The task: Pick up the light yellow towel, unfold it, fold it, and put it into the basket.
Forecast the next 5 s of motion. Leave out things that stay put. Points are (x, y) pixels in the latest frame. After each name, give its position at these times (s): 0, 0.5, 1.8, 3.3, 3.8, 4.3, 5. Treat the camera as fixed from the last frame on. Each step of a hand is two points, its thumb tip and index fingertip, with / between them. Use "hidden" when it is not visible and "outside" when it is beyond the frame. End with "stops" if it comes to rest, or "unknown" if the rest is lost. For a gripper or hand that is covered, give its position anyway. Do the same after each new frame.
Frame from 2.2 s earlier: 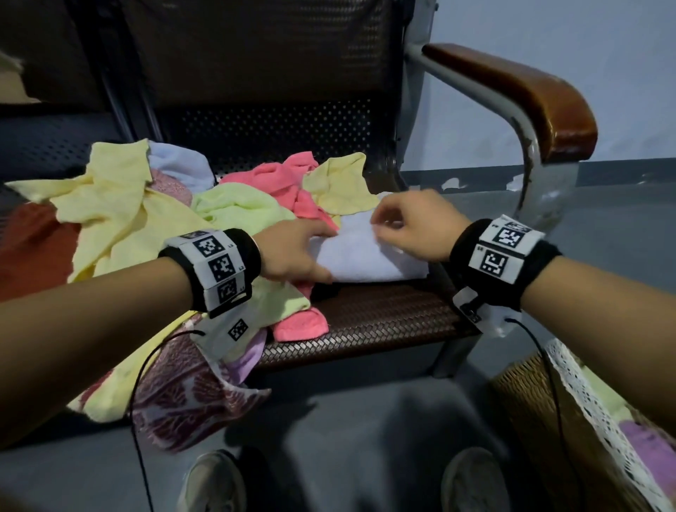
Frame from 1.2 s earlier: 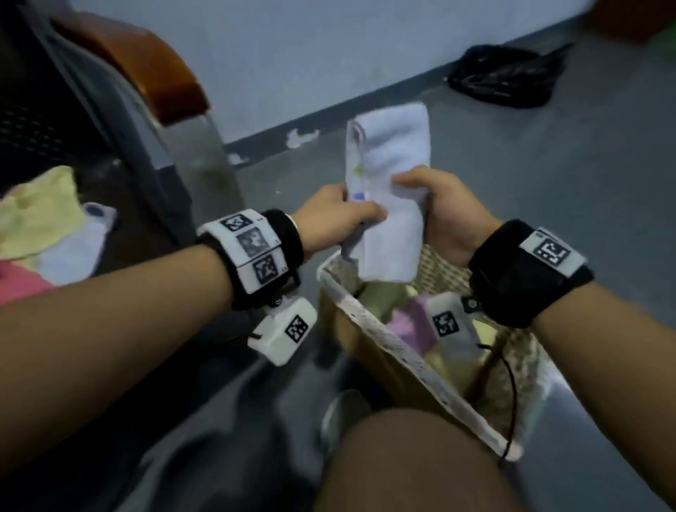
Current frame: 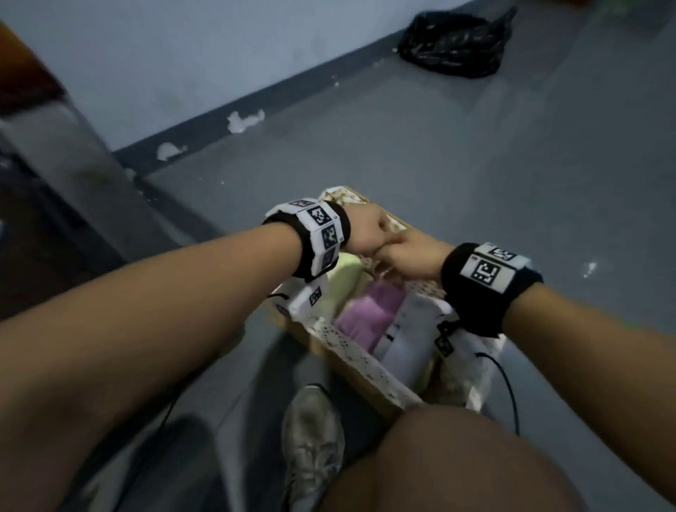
left hand: (392, 235)/(384, 244) outside outside outside outside outside outside
right hand: (377, 256)/(373, 263) outside outside outside outside outside outside

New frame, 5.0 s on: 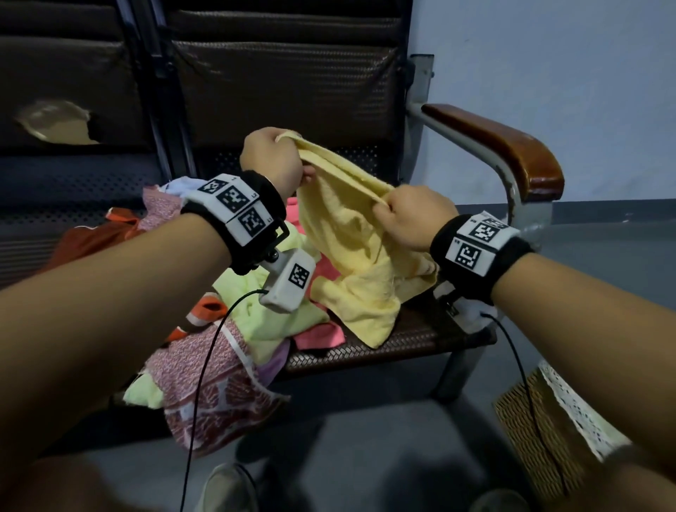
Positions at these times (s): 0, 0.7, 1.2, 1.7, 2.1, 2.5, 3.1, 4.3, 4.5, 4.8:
light yellow towel: (357, 243) (356, 232) (350, 245) (343, 250) (342, 233) (359, 210) (348, 202) (391, 129) (378, 255) (377, 284)
left hand: (280, 147)/(304, 141) (247, 167)/(264, 157) (236, 173)/(242, 172) (226, 184)/(237, 193) (241, 162)/(246, 174) (263, 113)/(255, 124) (397, 2)/(396, 52) (357, 127)/(353, 108) (342, 258)/(348, 249) (347, 273)/(342, 281)
right hand: (375, 198)/(396, 222) (419, 186)/(430, 212) (396, 243)/(413, 255) (379, 235)/(377, 240) (427, 189)/(410, 172) (433, 126)/(436, 151) (398, 29)/(379, 63) (438, 88)/(439, 104) (413, 240)/(413, 246) (406, 274)/(403, 277)

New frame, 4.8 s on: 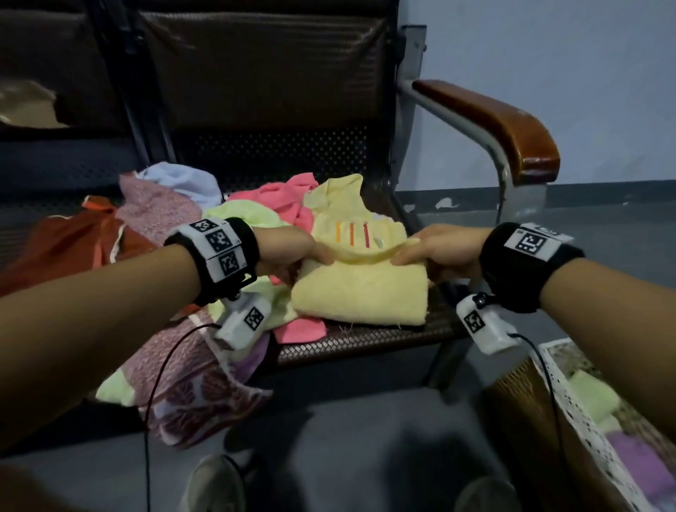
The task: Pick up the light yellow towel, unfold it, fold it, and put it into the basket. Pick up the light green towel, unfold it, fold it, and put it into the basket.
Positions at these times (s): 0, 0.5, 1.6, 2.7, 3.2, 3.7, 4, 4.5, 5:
light yellow towel: (361, 274) (355, 253) (351, 269) outside (610, 412) (597, 417) (604, 409) stops
light green towel: (259, 290) (259, 290) (259, 290) (259, 290) (259, 290) (259, 290) (259, 290) (259, 290) (239, 267)
left hand: (330, 263)/(326, 272) (319, 213)/(312, 210) (318, 238)/(310, 230) outside/(625, 309) (593, 398)/(582, 397) (583, 413)/(577, 409) (646, 378)/(625, 373) (437, 251)/(434, 244) (259, 271)/(243, 236)
right hand: (392, 264)/(390, 267) (381, 220)/(387, 204) (372, 253)/(370, 238) outside/(662, 287) (613, 402)/(607, 420) (597, 404)/(594, 420) (638, 364)/(628, 374) (434, 238)/(441, 252) (266, 272)/(276, 265)

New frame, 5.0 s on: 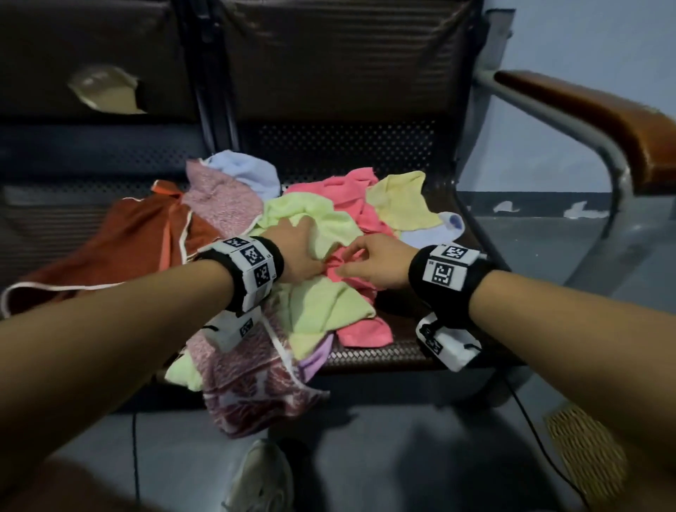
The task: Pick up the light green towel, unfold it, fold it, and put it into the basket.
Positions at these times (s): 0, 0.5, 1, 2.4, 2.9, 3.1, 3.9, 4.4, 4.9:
light green towel: (312, 264) (343, 266) (386, 253) (418, 250) (401, 256) (407, 263) (401, 245) (406, 251) (417, 242)
left hand: (323, 268)/(307, 230) (350, 176)/(354, 181) (395, 186)/(390, 185) (429, 178)/(409, 179) (389, 175)/(408, 168) (463, 179)/(447, 184) (413, 131)/(412, 144) (401, 164)/(399, 161) (349, 160)/(361, 166)
right hand: (333, 270)/(342, 263) (350, 218)/(341, 216) (441, 193)/(447, 173) (498, 179)/(500, 207) (473, 242)/(442, 262) (429, 209)/(441, 233) (439, 199)/(450, 223) (449, 228)/(447, 217) (468, 196)/(473, 225)

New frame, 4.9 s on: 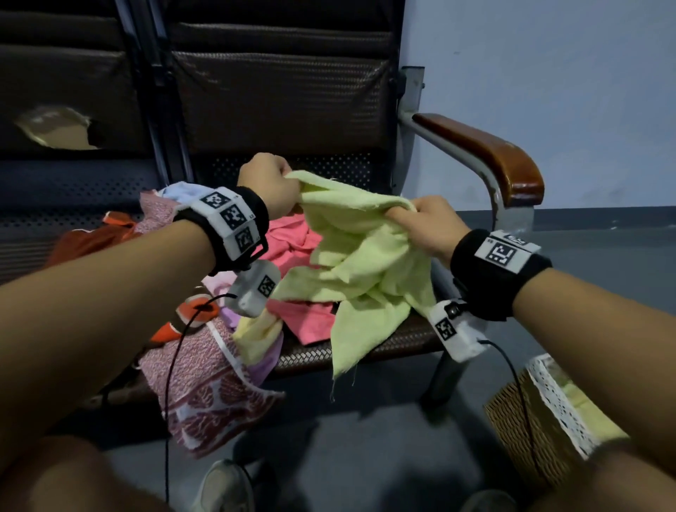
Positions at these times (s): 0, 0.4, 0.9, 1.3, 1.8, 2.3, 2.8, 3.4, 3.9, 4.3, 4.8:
light green towel: (364, 259) (359, 260) (359, 256) (360, 256) (351, 250) (356, 202) (371, 180) (385, 212) (377, 132) (358, 277) (354, 263)
left hand: (285, 186)/(296, 191) (296, 180)/(318, 169) (284, 165)/(294, 186) (285, 178)/(292, 188) (279, 161)/(280, 173) (278, 94)/(272, 103) (393, 50)/(391, 67) (374, 99)/(376, 107) (341, 72)/(344, 67) (319, 281)/(325, 279) (323, 223)/(318, 233)
right hand: (382, 212)/(387, 235) (397, 213)/(417, 236) (416, 236)/(411, 248) (433, 243)/(405, 235) (452, 212)/(430, 208) (431, 112)/(437, 131) (409, 57)/(395, 79) (400, 107)/(396, 120) (421, 80)/(422, 95) (391, 284)/(397, 294) (384, 241)/(380, 238)

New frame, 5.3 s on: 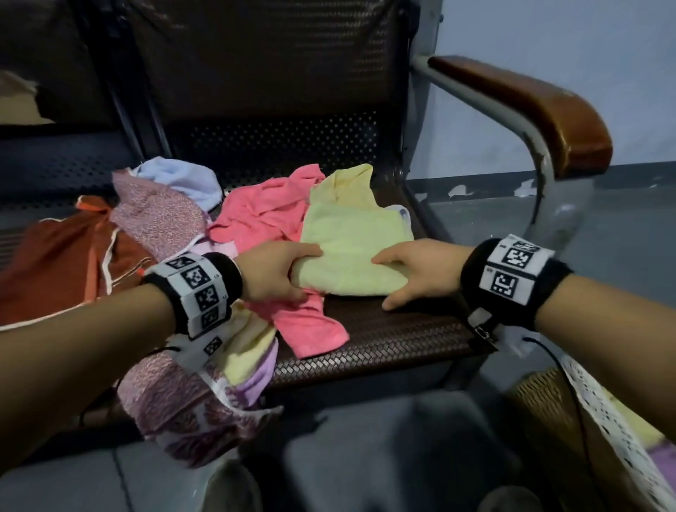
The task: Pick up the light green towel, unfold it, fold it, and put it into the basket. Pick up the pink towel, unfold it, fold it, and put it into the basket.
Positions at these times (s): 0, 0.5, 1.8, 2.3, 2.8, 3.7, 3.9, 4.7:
light green towel: (352, 251) (371, 259) outside outside (633, 448) (633, 448) hidden hidden
pink towel: (272, 227) (272, 227) (272, 227) (272, 227) (272, 227) (272, 227) (272, 227) (272, 254)
left hand: (310, 297)/(321, 254) (330, 235)/(316, 250) outside unknown
right hand: (381, 304)/(376, 260) (414, 243)/(427, 254) outside outside outside (370, 257)/(368, 254) (322, 261)/(327, 255) (329, 203)/(320, 211)

